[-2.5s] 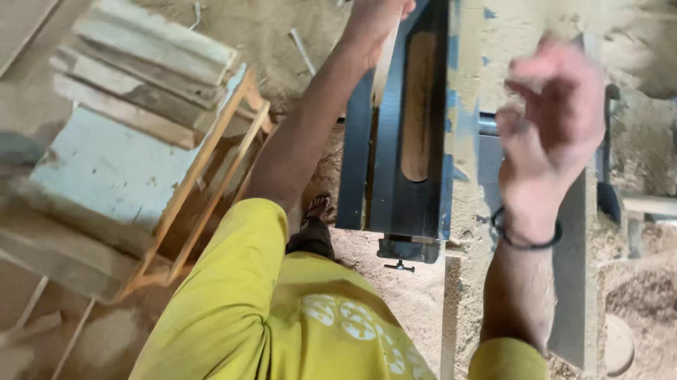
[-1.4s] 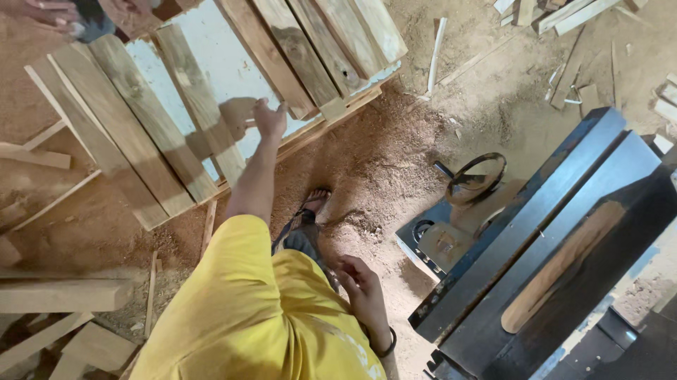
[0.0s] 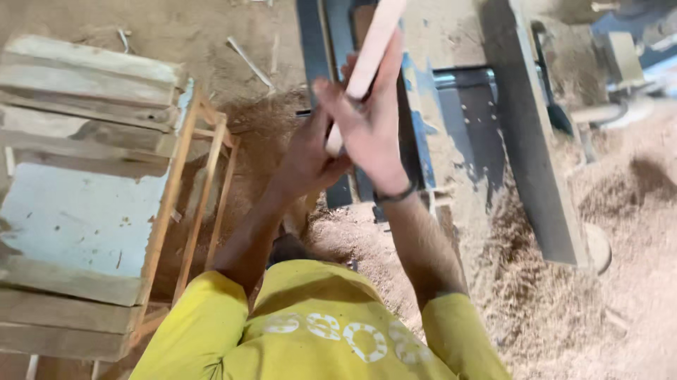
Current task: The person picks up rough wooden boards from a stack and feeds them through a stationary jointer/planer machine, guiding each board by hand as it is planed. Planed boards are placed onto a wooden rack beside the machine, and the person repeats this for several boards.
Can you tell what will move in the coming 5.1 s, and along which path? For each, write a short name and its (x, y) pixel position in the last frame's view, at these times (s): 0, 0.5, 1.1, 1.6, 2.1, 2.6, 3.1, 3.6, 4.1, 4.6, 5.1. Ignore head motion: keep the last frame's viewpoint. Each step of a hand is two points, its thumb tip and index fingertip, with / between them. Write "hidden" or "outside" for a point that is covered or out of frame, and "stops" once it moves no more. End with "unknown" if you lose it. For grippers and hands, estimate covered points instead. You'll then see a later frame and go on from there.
pale wooden board: (369, 63) (419, 63) (424, 59) (417, 43) (414, 22) outside (439, 35) (430, 42) (415, 51) (406, 43) (399, 12)
left hand: (351, 144)/(340, 100) (440, 85)/(430, 47) (419, 100)/(422, 73) (426, 76)/(421, 48) (425, 51)/(417, 26) outside outside (430, 96)/(421, 56) (427, 92)/(422, 66) (422, 63)/(414, 34) (419, 18)/outside
right hand: (332, 89)/(364, 50) (429, 49)/(435, 42) (423, 73)/(429, 43) (423, 56)/(421, 23) (419, 28)/outside outside (434, 27)/outside (421, 81)/(430, 45) (425, 75)/(427, 48) (413, 49)/(411, 22) (397, 7)/outside

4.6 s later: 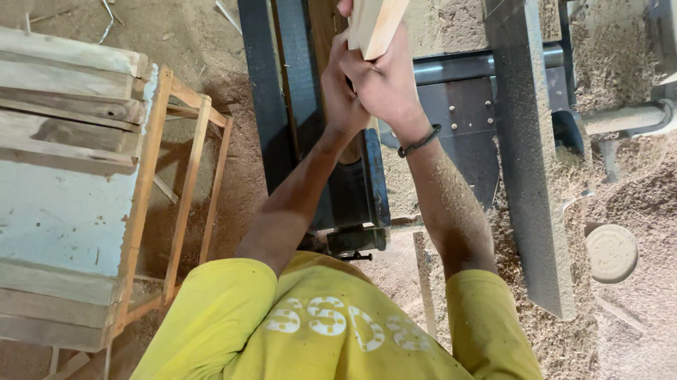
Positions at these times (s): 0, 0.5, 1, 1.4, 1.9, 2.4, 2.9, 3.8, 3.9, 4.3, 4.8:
pale wooden board: (373, 30) outside (214, 126) (142, 192) (51, 232) (69, 235) stops
wooden board with dark knot: (68, 132) (68, 132) (68, 132) (68, 132) (68, 132) (49, 131) (54, 172) (372, 64) (372, 65) (374, 69) (373, 46)
left hand: (377, 68)/(364, 29) (373, 4)/outside unknown
right hand: (354, 56)/(343, 23) outside (353, 146)/(354, 117) (267, 279)/(259, 272) (217, 238)/(216, 231) (182, 226)/(185, 216) (190, 213)/(186, 197) (354, 36)/(350, 41) (356, 42)/(352, 47) (344, 68)/(344, 68) (349, 48)/(356, 39)

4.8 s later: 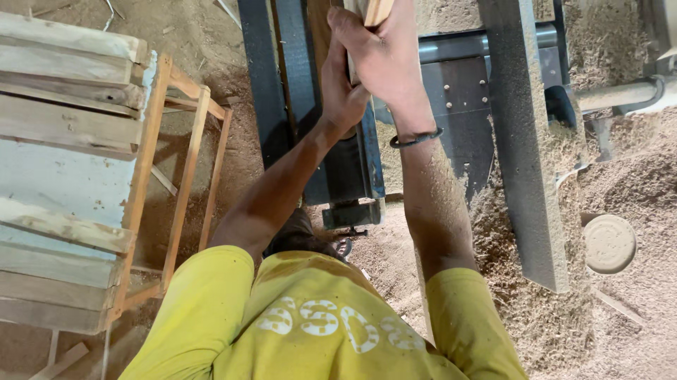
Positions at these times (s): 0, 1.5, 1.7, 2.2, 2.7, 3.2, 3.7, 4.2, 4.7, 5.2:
wooden board with dark knot: (365, 21) (357, 40) (385, 11) (379, 25) outside outside outside (179, 47) (104, 212) (68, 222)
right hand: (340, 17)/(346, 8) (341, 6)/outside (359, 40)/outside (350, 63)/(353, 24) (352, 19)/outside outside outside (285, 225)/(272, 206) (241, 228)/(234, 219) (206, 209)/(204, 201)

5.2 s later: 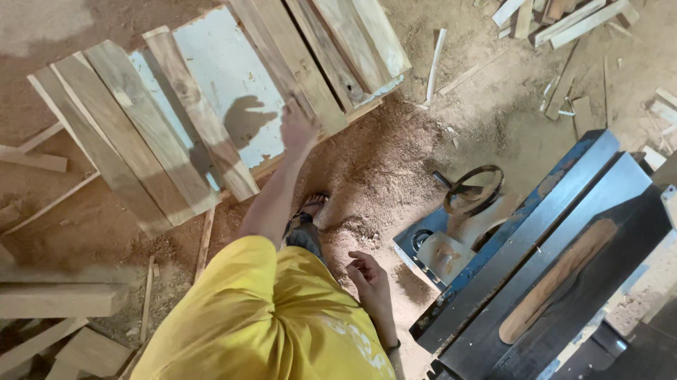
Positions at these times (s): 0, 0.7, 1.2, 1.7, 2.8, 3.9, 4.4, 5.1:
light wooden board: (294, 63) (311, 93) (577, 358) (622, 357) (647, 328) outside (649, 353) (643, 331)
left hand: (316, 117)/(285, 97) (324, 168)/(333, 128) outside/(502, 358) outside (622, 356)/(642, 338) outside (595, 377)/(624, 354) (607, 358)/(630, 346)
right hand: (350, 269)/(350, 256) (371, 267)/(370, 254) outside unknown

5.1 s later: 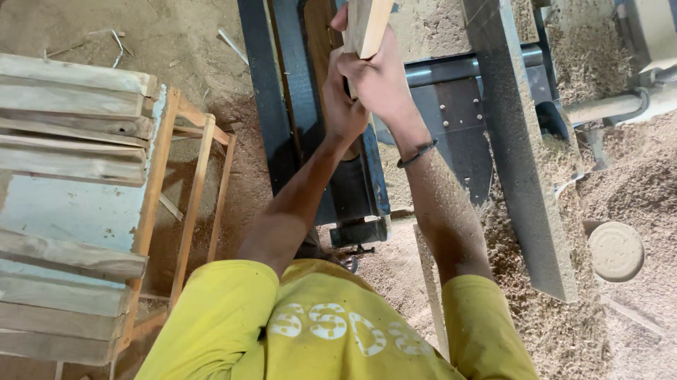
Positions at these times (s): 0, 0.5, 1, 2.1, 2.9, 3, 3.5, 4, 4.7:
light wooden board: (366, 30) (357, 11) outside (70, 248) (78, 250) stops
wooden board: (72, 164) (72, 164) (72, 164) (72, 164) (44, 169) (50, 183) (203, 136) (350, 83) (361, 75)
left hand: (368, 77)/(358, 50) (362, 39)/(353, 17) outside (110, 247)/(59, 270) (94, 183)/(61, 173) (53, 200)/(84, 173) (224, 196)/(224, 140) (390, 102)/(358, 49) (382, 124)/(342, 52)
right hand: (351, 63)/(339, 28) (346, 23)/outside outside (211, 246)/(206, 241) (229, 245)/(229, 237) (228, 240)/(226, 232) (215, 166)/(235, 95) (334, 29)/(344, 43) (346, 52)/(349, 34)

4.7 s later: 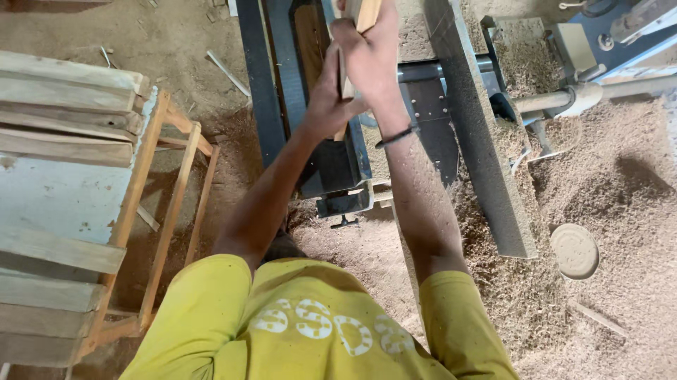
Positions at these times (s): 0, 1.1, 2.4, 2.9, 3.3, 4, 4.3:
wooden board: (354, 47) (351, 29) (341, 28) (365, 27) (358, 38) (344, 9) outside
left hand: (371, 98)/(337, 36) (358, 69)/(342, 38) outside (370, 82)/(355, 50) (356, 86)/(350, 65) (346, 54)/(340, 31) (342, 39)/(337, 20)
right hand: (343, 26)/(346, 8) (342, 36)/(337, 15) (335, 7)/outside (340, 56)/(341, 21) (340, 64)/(336, 36) (331, 28)/outside (334, 17)/outside

